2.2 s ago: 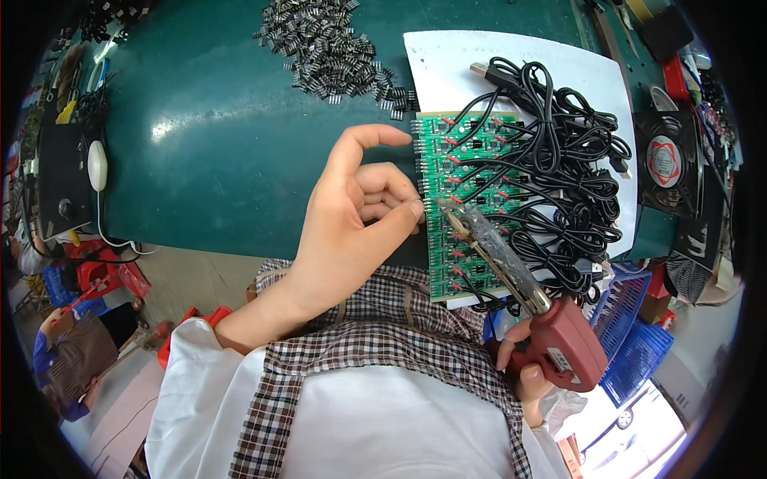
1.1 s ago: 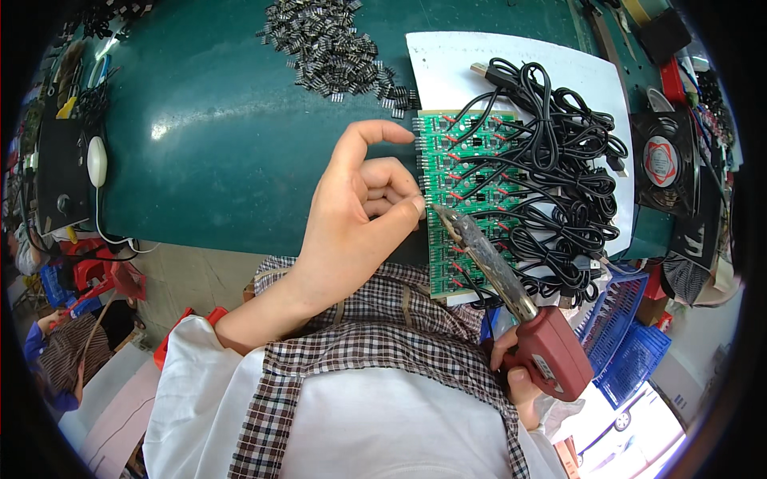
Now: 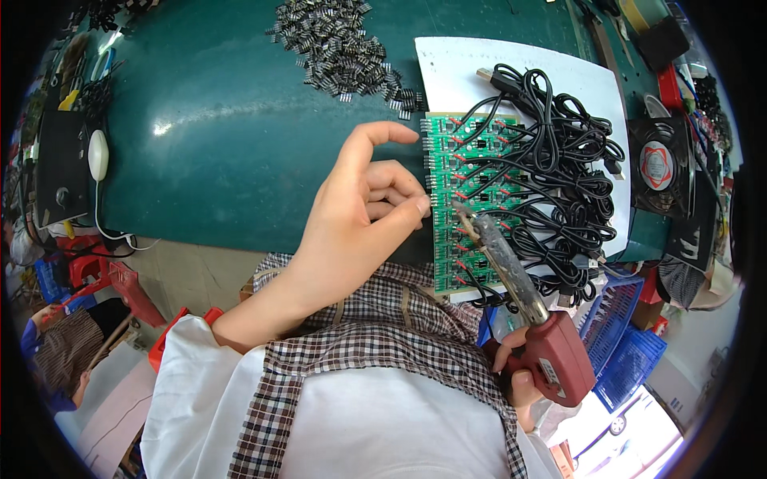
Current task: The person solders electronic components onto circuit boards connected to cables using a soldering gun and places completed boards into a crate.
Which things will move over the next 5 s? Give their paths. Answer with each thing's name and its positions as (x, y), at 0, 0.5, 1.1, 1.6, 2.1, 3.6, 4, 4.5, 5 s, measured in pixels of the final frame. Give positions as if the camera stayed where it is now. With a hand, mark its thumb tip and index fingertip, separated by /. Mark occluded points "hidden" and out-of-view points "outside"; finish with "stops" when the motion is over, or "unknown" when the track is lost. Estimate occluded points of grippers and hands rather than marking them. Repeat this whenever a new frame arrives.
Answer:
small black pin connector: hidden hidden hidden (334, 95) (420, 230) (433, 216) stops
left hand: (417, 201)/(406, 139) (366, 128)/(366, 103) (354, 99)/(349, 90) (333, 98)/(330, 97) (406, 223)/(406, 211) (424, 214)/(412, 185) stops
right hand: (512, 376)/(510, 339) (503, 378)/(506, 332) (521, 382)/(522, 327) (517, 383)/(514, 328) (516, 385)/(513, 330) (517, 375)/(515, 316) (508, 378)/(513, 323) (506, 385)/(511, 341) (506, 382)/(508, 342)

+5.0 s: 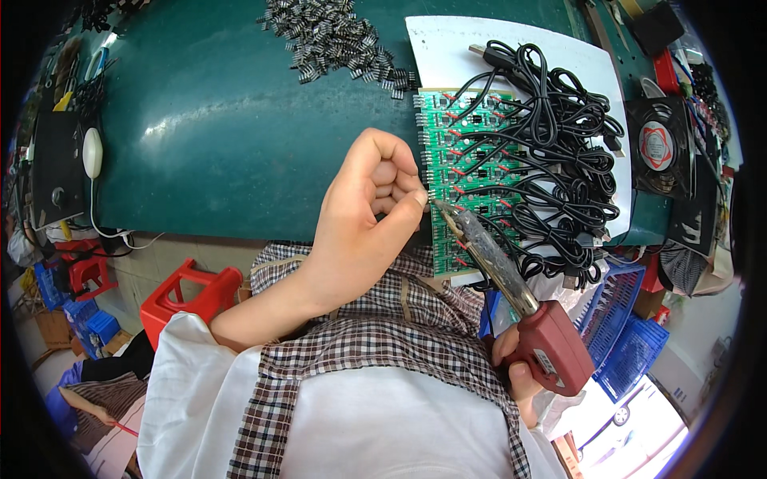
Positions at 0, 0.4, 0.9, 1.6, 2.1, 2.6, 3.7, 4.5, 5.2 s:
soldering gun with red handle: (535, 315) (555, 312) (554, 310) (554, 311) (554, 312) (552, 317) (545, 317) (533, 317) (537, 324)
small black pin connector: hidden hidden hidden hidden (335, 158) (414, 227) (427, 213) stops
right hand: (510, 372)/(511, 330) (530, 376)/(531, 316) (530, 369)/(543, 304) (532, 371)/(538, 306) (531, 372)/(523, 318) (530, 377)/(537, 312) (526, 380)/(532, 312) (509, 376)/(513, 323) (508, 382)/(512, 336)

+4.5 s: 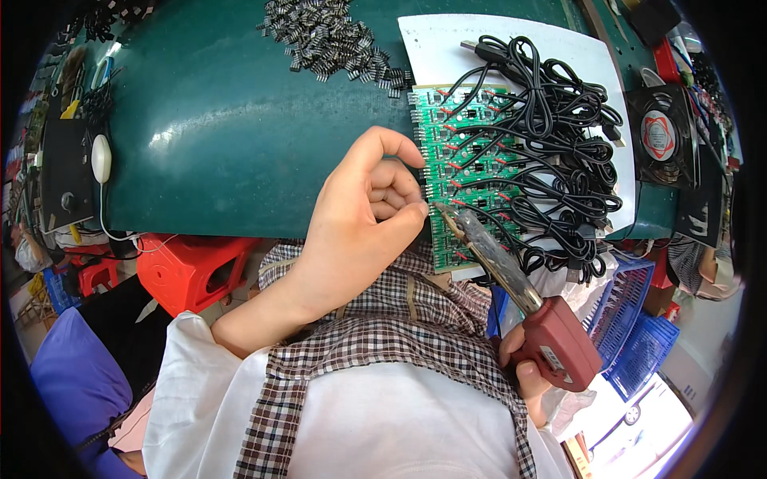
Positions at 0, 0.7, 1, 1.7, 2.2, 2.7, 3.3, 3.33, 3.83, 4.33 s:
soldering gun with red handle: (538, 311) (542, 319) (535, 322) (553, 314) (553, 314) (550, 312) (557, 320) (558, 320) (545, 328) (540, 325)
left hand: (420, 210)/(415, 163) (421, 209)/(416, 164) (423, 211)/(416, 162) (332, 79)/(311, 80) (299, 109)/(284, 108) (282, 135)/(265, 132) (291, 145)/(291, 134) (300, 150)/(301, 138) (420, 227)/(416, 178) (422, 225)/(419, 179)
right hand: (514, 372)/(518, 318) (514, 377)/(518, 331) (511, 378)/(517, 334) (534, 376)/(528, 319) (531, 376)/(522, 320) (532, 374)/(520, 318) (534, 386)/(526, 325) (535, 388)/(527, 326) (520, 387)/(530, 326) (523, 380)/(521, 326)

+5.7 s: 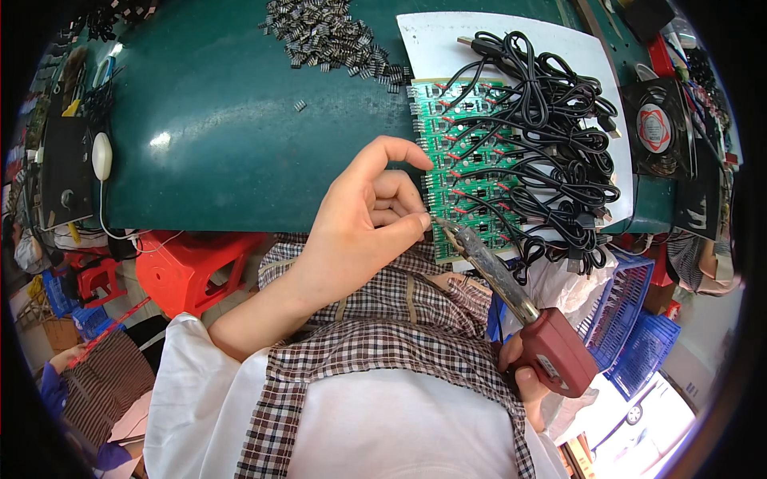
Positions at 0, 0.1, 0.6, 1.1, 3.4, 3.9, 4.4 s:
soldering gun with red handle: (535, 322) (533, 324) (552, 317) (550, 319) (537, 328) (549, 329) (549, 326)
small black pin connector: (300, 105) (300, 105) (300, 105) hidden hidden (431, 231) (431, 231)
left hand: (421, 218)/(424, 170) (421, 218)/(424, 170) (308, 127)/(292, 101) (333, 150)/(340, 139) unknown
right hand: (511, 375)/(517, 333) (515, 374)/(518, 336) (533, 391)/(528, 326) (532, 379)/(532, 320) (515, 379)/(513, 339) (526, 387)/(529, 331) (530, 392)/(526, 333)

